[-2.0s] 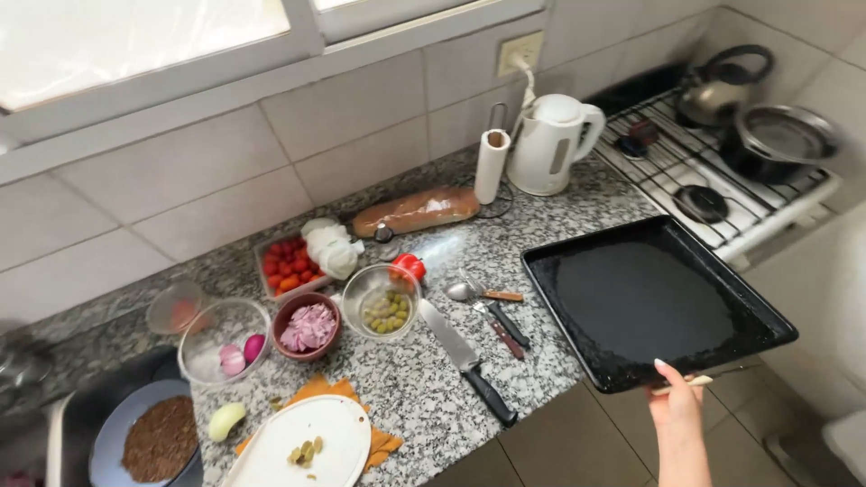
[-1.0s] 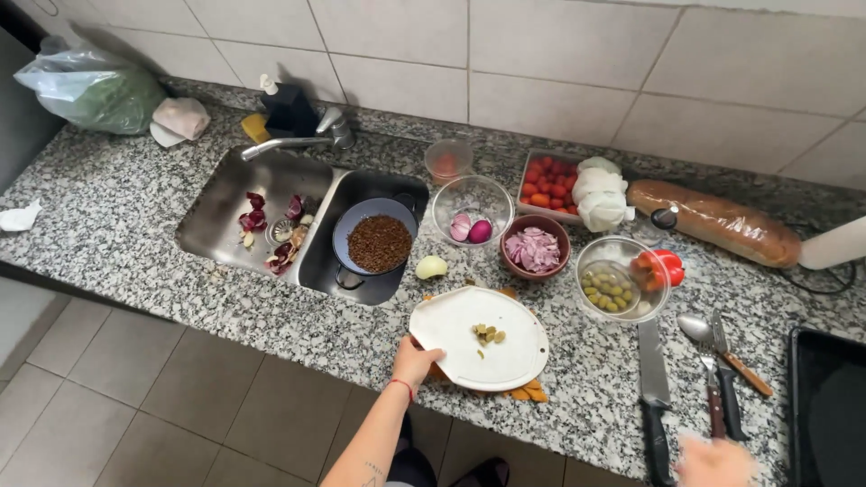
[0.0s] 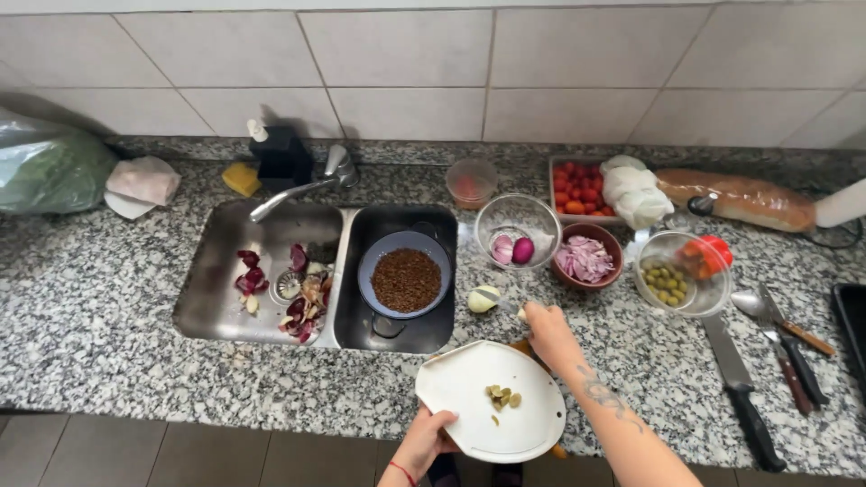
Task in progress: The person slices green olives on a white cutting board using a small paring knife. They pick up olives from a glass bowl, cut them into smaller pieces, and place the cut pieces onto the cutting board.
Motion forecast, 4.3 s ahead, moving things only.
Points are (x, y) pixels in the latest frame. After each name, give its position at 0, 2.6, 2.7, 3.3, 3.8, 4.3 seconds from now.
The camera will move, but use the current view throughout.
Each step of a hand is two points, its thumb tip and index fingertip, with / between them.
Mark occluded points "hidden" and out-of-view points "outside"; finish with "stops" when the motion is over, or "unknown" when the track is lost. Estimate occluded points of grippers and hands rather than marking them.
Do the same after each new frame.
white cutting board: (492, 400) outside (8, 359) (52, 314) (14, 307) outside
orange cloth: (528, 419) outside (7, 433) (93, 347) (62, 349) (62, 349)
small paring knife: (522, 314) hidden hidden (173, 237) (127, 224) (110, 247)
clear bowl of green olives: (679, 273) hidden (403, 302) (140, 244) (107, 221) (86, 242)
left hand: (453, 412)/(445, 390) outside outside (18, 328)/(30, 318) outside (40, 254)/(47, 252)

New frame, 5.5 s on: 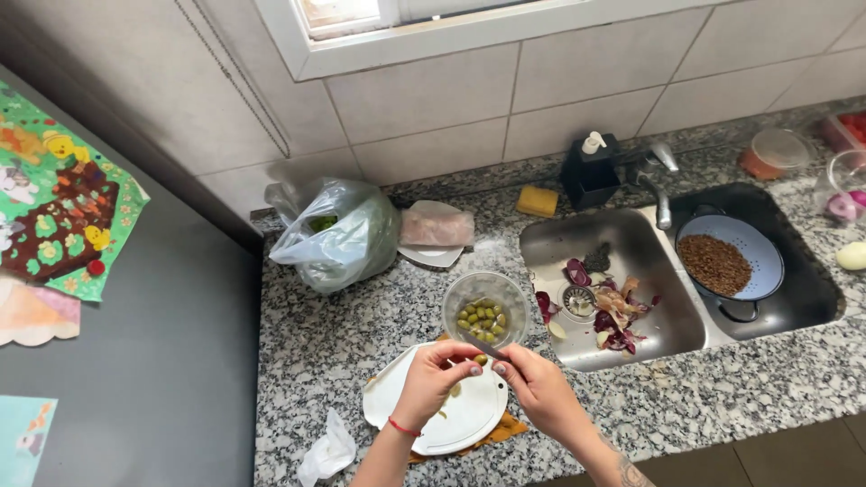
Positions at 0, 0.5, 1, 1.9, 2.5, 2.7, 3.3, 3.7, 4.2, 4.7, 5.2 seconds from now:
small paring knife: (490, 350) (482, 355) (479, 357) (495, 354) (490, 354) (490, 356) (469, 354) (445, 375) (423, 394) (430, 385) (426, 382)
green olive: (480, 360) (485, 369) (484, 371) (488, 369) (485, 365) (481, 366) (470, 374) (449, 394) (433, 405) stops
left hand: (482, 367)/(485, 351) (485, 376)/(476, 375) (484, 377)/(474, 379) (484, 375)/(487, 363) (483, 375)/(482, 364) (480, 373)/(480, 361) (470, 382)/(468, 370) (450, 405)/(442, 394) (432, 414)/(419, 407) (435, 401)/(425, 393) (420, 412)/(431, 401)
right hand: (497, 365)/(495, 369) (490, 372)/(506, 383) (486, 374)/(485, 385) (495, 370)/(504, 386) (494, 372)/(509, 374) (490, 369)/(510, 379) (478, 376)/(488, 386) (444, 408)/(473, 401) (434, 416)/(450, 420) (439, 395)/(452, 430) (428, 415)/(443, 421)

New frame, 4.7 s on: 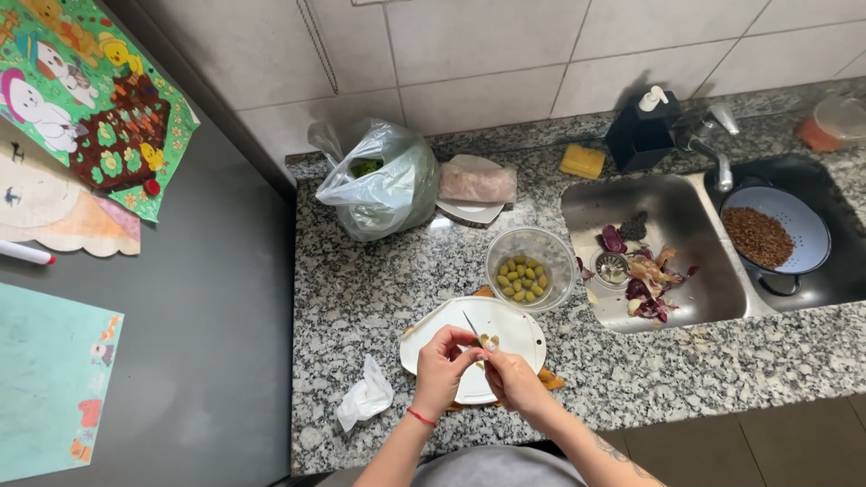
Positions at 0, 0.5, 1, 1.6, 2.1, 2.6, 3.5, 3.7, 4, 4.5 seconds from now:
left hand: (485, 350)/(474, 342) (471, 360)/(478, 351) (476, 355)/(472, 351) (473, 345)/(469, 335) (475, 353)/(477, 341) (475, 351)/(480, 342) (477, 350)/(478, 338) (477, 353)/(476, 343) (477, 354)/(470, 351) (464, 341)/(459, 339)
right hand: (487, 346)/(500, 379) (478, 363)/(492, 370) (478, 357)/(489, 372) (486, 340)/(492, 375) (479, 349)/(486, 366) (483, 350)/(495, 359) (488, 345)/(483, 363) (482, 353)/(484, 369) (479, 356)/(484, 370) (481, 338)/(492, 371)

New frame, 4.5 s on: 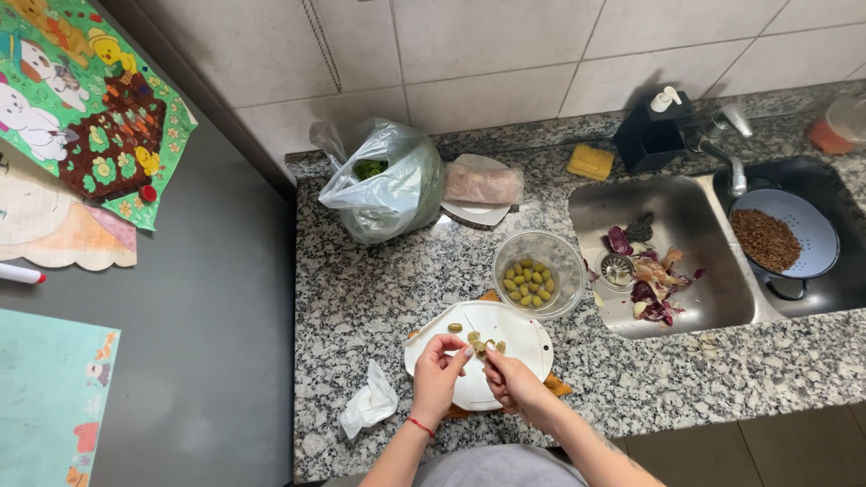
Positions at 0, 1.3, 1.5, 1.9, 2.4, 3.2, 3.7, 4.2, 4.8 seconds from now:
small paring knife: (487, 357) (701, 276) (652, 291) (530, 327) (480, 330) (480, 339) (480, 347) (487, 335) (495, 336)
green olive: hidden hidden hidden (529, 340) (486, 346) (488, 352) (492, 351) stops
left hand: (471, 350)/(466, 347) (531, 281)/(528, 290) (541, 292)/(537, 283) (528, 347)/(529, 334) (482, 354)/(482, 346) (490, 366)/(481, 351) (490, 364)/(480, 350) stops
right hand: (488, 346)/(499, 380) (695, 291)/(678, 309) (652, 305)/(635, 314) (533, 346)/(549, 354) (487, 350)/(499, 361) (493, 362)/(500, 369) (493, 360)/(499, 377) (494, 357)/(509, 374) (503, 355)/(493, 368)

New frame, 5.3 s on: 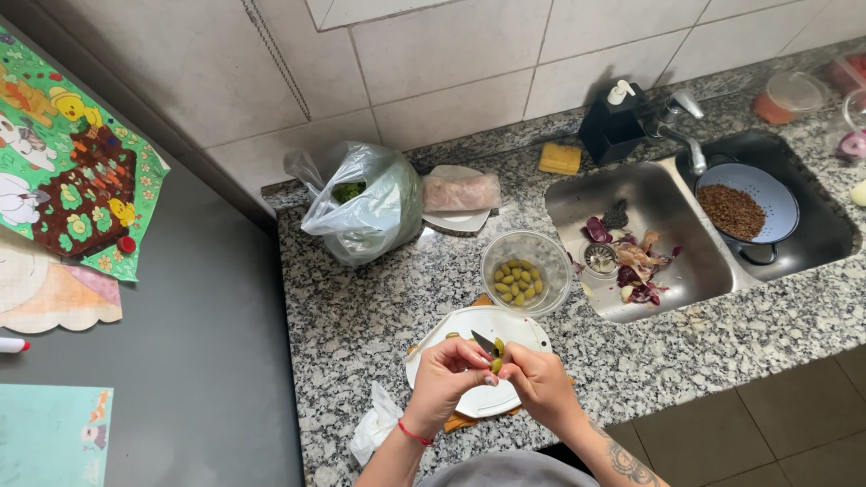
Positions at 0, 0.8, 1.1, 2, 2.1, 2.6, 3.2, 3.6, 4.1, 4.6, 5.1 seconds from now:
small paring knife: (487, 345) (484, 350) (480, 350) (489, 331) (488, 332) (485, 335) (482, 335) (483, 339) (481, 356) (542, 345) (602, 334)
green olive: (497, 363) (492, 364) (490, 354) (492, 343) (492, 344) (495, 345) (492, 346) (494, 346) (490, 362) (492, 357) hidden
left hand: (498, 381)/(481, 368) (496, 380)/(476, 370) (491, 373)/(473, 364) (486, 353)/(487, 339) (488, 352)/(486, 341) (491, 359)/(487, 349) (484, 353)/(480, 351) (490, 353)/(484, 356) (489, 368)/(482, 365) (459, 371)/(457, 365) (527, 322)/(529, 316)
right hand: (504, 368)/(510, 379) (497, 367)/(512, 382) (492, 363)/(504, 380) (500, 345)/(506, 378) (499, 346)/(505, 380) (497, 352)/(507, 376) (491, 358)/(501, 370) (496, 363)/(510, 371) (493, 371)/(499, 398) (513, 354)/(508, 394) (589, 340)/(589, 338)

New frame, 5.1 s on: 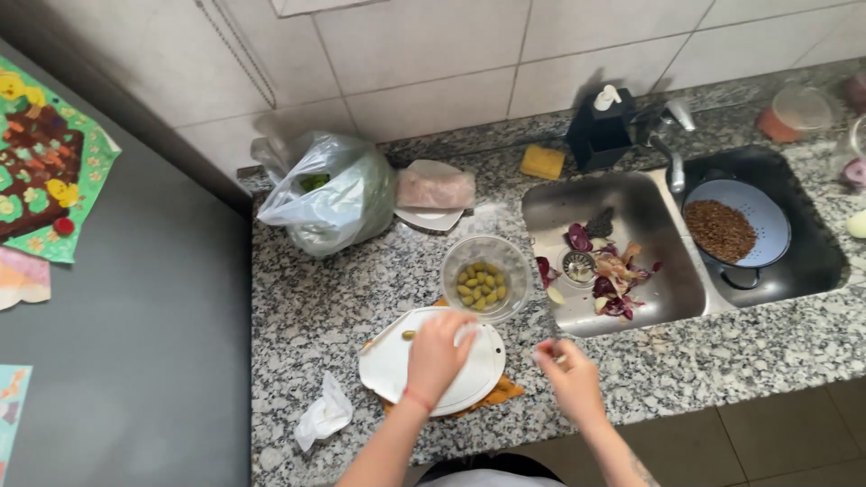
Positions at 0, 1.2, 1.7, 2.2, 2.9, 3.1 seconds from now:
small paring knife: (549, 349) (453, 339) (448, 354) (453, 350) (451, 338) (449, 338)
left hand: (473, 330)/(476, 324) (445, 360)/(443, 346) (443, 369)/(445, 353) (454, 372)/(454, 360) (451, 355)/(453, 352) (451, 356)/(451, 346)
right hand: (535, 354)/(537, 351) (459, 359)/(475, 361) (455, 372)/(475, 370) (463, 370)/(480, 369) (466, 352)/(482, 365) (461, 360)/(475, 369)

